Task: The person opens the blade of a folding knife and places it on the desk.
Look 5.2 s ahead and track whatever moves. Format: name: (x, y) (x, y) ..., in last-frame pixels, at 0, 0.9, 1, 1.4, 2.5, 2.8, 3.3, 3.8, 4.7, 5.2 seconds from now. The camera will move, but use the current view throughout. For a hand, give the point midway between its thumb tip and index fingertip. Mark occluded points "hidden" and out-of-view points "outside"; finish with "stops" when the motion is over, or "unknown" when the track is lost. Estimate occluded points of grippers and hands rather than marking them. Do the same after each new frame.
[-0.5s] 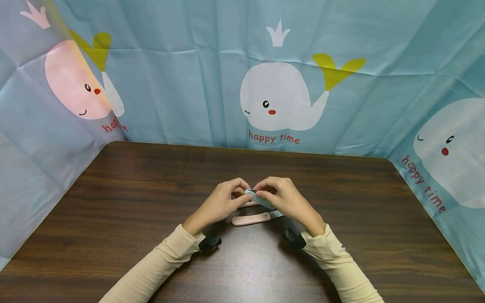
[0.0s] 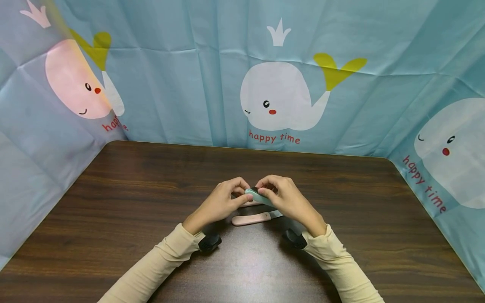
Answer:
light blue folding knife: (259, 198) (258, 196) (258, 196) (258, 198) (258, 194) (256, 192) (255, 193) (254, 193) (252, 174) (250, 170)
left hand: (247, 197) (245, 196) (246, 196) (249, 197) (240, 189) (237, 186) (235, 186) (235, 183) (225, 168) (222, 164)
right hand: (252, 192) (250, 191) (250, 191) (249, 193) (265, 177) (268, 175) (262, 178) (265, 177) (277, 172) (275, 176)

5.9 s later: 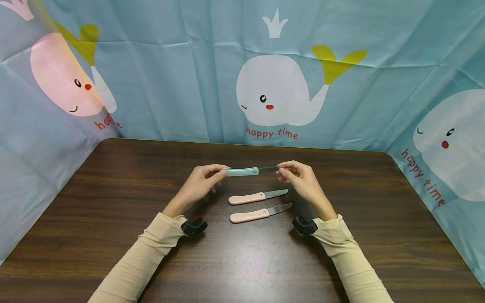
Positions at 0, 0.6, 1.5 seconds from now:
left hand: (223, 172) (222, 183) (222, 184)

